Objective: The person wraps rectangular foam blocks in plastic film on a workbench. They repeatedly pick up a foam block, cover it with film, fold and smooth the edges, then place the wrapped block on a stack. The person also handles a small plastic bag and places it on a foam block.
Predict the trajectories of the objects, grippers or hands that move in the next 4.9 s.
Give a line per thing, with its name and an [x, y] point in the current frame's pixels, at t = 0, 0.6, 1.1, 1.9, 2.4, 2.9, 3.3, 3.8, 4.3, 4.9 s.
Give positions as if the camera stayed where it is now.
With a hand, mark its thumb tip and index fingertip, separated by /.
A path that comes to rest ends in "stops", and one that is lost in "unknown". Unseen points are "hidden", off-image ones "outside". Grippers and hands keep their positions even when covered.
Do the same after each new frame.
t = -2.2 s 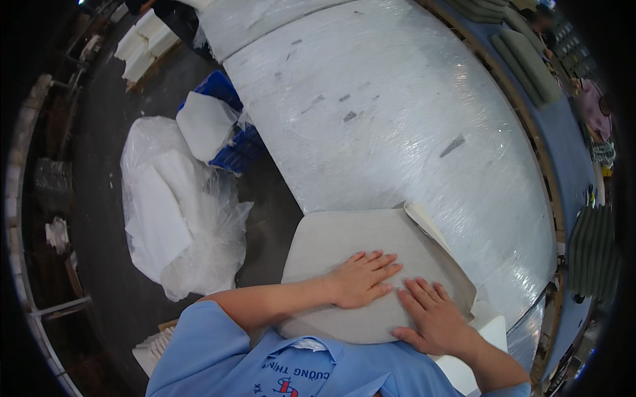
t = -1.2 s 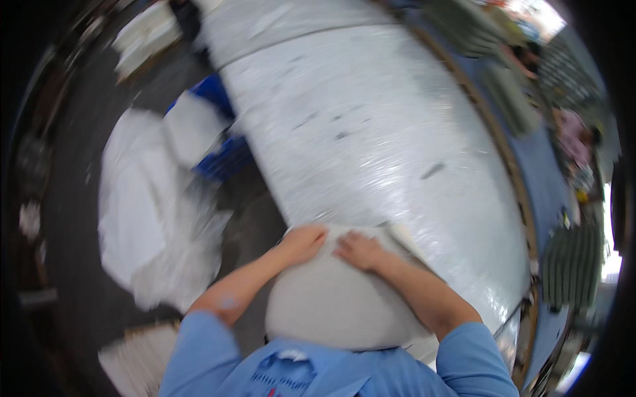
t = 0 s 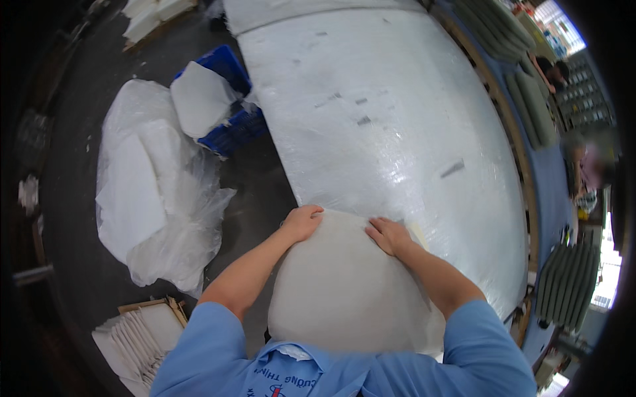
foam cushion in light gray fabric cover: [350, 286] [382, 269] [465, 291] [449, 300] [432, 299] [357, 295] [344, 288] [335, 287] [324, 286] [321, 287]
left hand: [319, 214]/[321, 211] [273, 218]/[317, 224] [462, 269]/[464, 253] [448, 213]/[441, 214] [432, 200]/[438, 211] [319, 236]/[325, 241] [331, 267]/[340, 250] [344, 241]/[356, 222] [356, 223]/[361, 221] [356, 226]/[359, 226]
right hand: [369, 230]/[373, 221] [427, 321]/[447, 289] [455, 315]/[494, 284] [460, 359]/[458, 343] [442, 355]/[442, 343] [403, 345]/[398, 333] [339, 300]/[356, 282] [339, 267]/[357, 255] [363, 242]/[367, 241] [367, 239]/[367, 244]

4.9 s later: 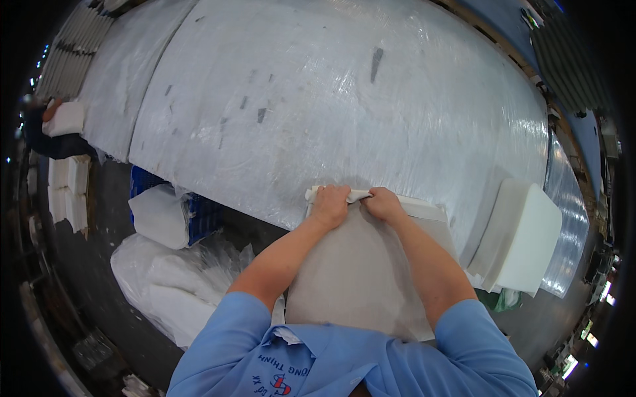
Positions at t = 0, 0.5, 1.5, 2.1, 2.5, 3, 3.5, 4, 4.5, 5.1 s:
foam cushion in light gray fabric cover: [363, 270] [362, 268] [358, 266] [363, 259] [363, 254] [362, 259] [385, 258] [399, 241] [379, 226] [406, 229]
left hand: [342, 198]/[345, 194] [347, 191]/[347, 186] [350, 185]/[345, 185] [348, 184]/[344, 183] [349, 182]/[344, 180] [348, 187]/[343, 177] [277, 245]/[311, 232] [311, 201]/[326, 200] [290, 177]/[316, 174] [420, 255]/[433, 244]
right hand: [362, 198]/[367, 199] [364, 188]/[368, 192] [364, 186]/[367, 190] [389, 190]/[396, 198] [388, 183]/[395, 193] [393, 190]/[400, 183] [503, 268]/[481, 257] [441, 254]/[462, 220] [421, 259]/[442, 224] [452, 278]/[431, 228]

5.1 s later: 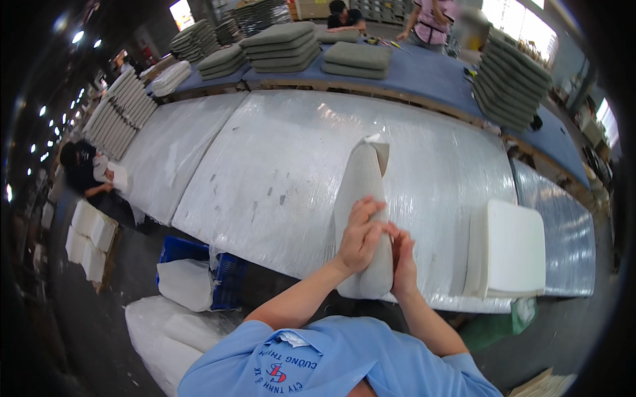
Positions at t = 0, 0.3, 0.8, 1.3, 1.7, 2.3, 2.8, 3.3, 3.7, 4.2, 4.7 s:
foam cushion in light gray fabric cover: [363, 216] [358, 215] [335, 216] [341, 212] [344, 215] [347, 207] [344, 216] [343, 211] [345, 215] [349, 222] [353, 221]
left hand: [372, 224]/[382, 222] [347, 241]/[343, 219] [323, 255]/[316, 233] [322, 244]/[324, 225] [333, 243]/[330, 221] [341, 223]/[334, 204] [337, 146]/[335, 136] [336, 141]/[347, 137] [347, 149]/[350, 146] [352, 143]/[357, 148] [351, 137]/[355, 149]
right hand: [404, 241]/[386, 224] [390, 228]/[372, 208] [348, 235]/[345, 211] [356, 251]/[355, 226] [360, 256]/[364, 226] [352, 239]/[363, 210] [362, 149]/[365, 150] [361, 132]/[363, 146] [359, 121]/[363, 142] [354, 119]/[366, 137] [355, 124]/[362, 133]

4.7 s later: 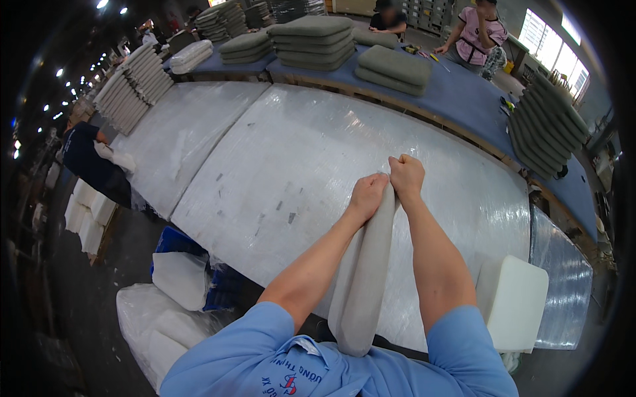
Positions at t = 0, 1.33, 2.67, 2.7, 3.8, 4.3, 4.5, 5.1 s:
foam cushion in light gray fabric cover: [368, 268] [363, 262] [363, 258] [362, 258] [358, 253] [363, 250] [361, 250] [373, 280]
left hand: [385, 174]/[387, 189] [370, 184]/[374, 175] [384, 180]/[385, 189] [385, 180]/[386, 189] [366, 168]/[373, 176] [374, 159]/[373, 167] [376, 158]/[375, 161] [313, 268]/[305, 267]
right hand: [391, 157]/[396, 168] [385, 173]/[383, 175] [401, 165]/[396, 175] [402, 163]/[396, 175] [387, 152]/[384, 165] [384, 176]/[377, 183] [388, 174]/[382, 183] [449, 268]/[446, 265]

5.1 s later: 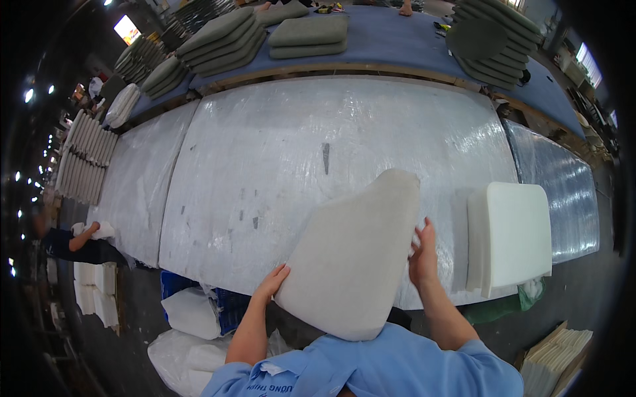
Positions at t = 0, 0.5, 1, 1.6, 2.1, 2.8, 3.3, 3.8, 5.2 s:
foam cushion in light gray fabric cover: [350, 258] [353, 283] [351, 302] [357, 310] [362, 305] [358, 291] [360, 294] [363, 290] [358, 295]
left hand: [290, 264]/[286, 264] [265, 284]/[269, 279] [306, 329]/[304, 308] [338, 285]/[329, 268] [344, 254]/[343, 246] [346, 241]/[344, 239] [353, 257]/[352, 253] [356, 257]/[351, 257] [350, 246]/[345, 248]
right hand: [423, 224]/[422, 219] [426, 260]/[414, 263] [405, 307]/[414, 283] [370, 257]/[376, 239] [374, 242]/[374, 239] [367, 245]/[368, 236] [374, 258]/[376, 248] [375, 250]/[380, 247] [375, 241]/[382, 239]

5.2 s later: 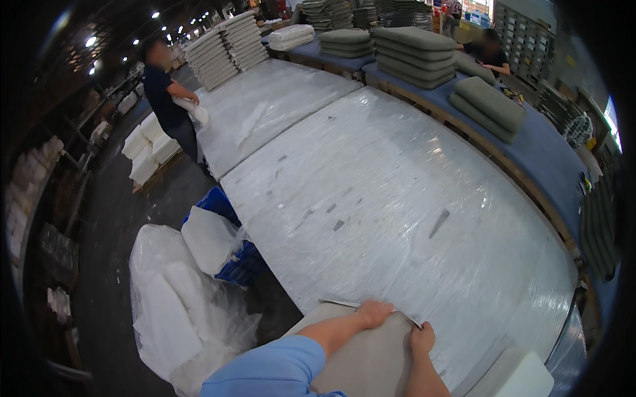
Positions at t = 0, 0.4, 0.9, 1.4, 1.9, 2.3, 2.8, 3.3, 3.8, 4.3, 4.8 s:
foam cushion in light gray fabric cover: [360, 355] [355, 355] [345, 369] [348, 370] [341, 366] [345, 362] [345, 364] stops
left hand: [393, 313]/[387, 310] [392, 321]/[384, 314] [381, 314]/[371, 313] [382, 309]/[371, 307] [356, 300]/[350, 298] [360, 297]/[352, 296] [362, 299]/[351, 299] [362, 297]/[352, 298] [363, 295]/[354, 296] [363, 299]/[355, 299] [361, 300]/[353, 300]

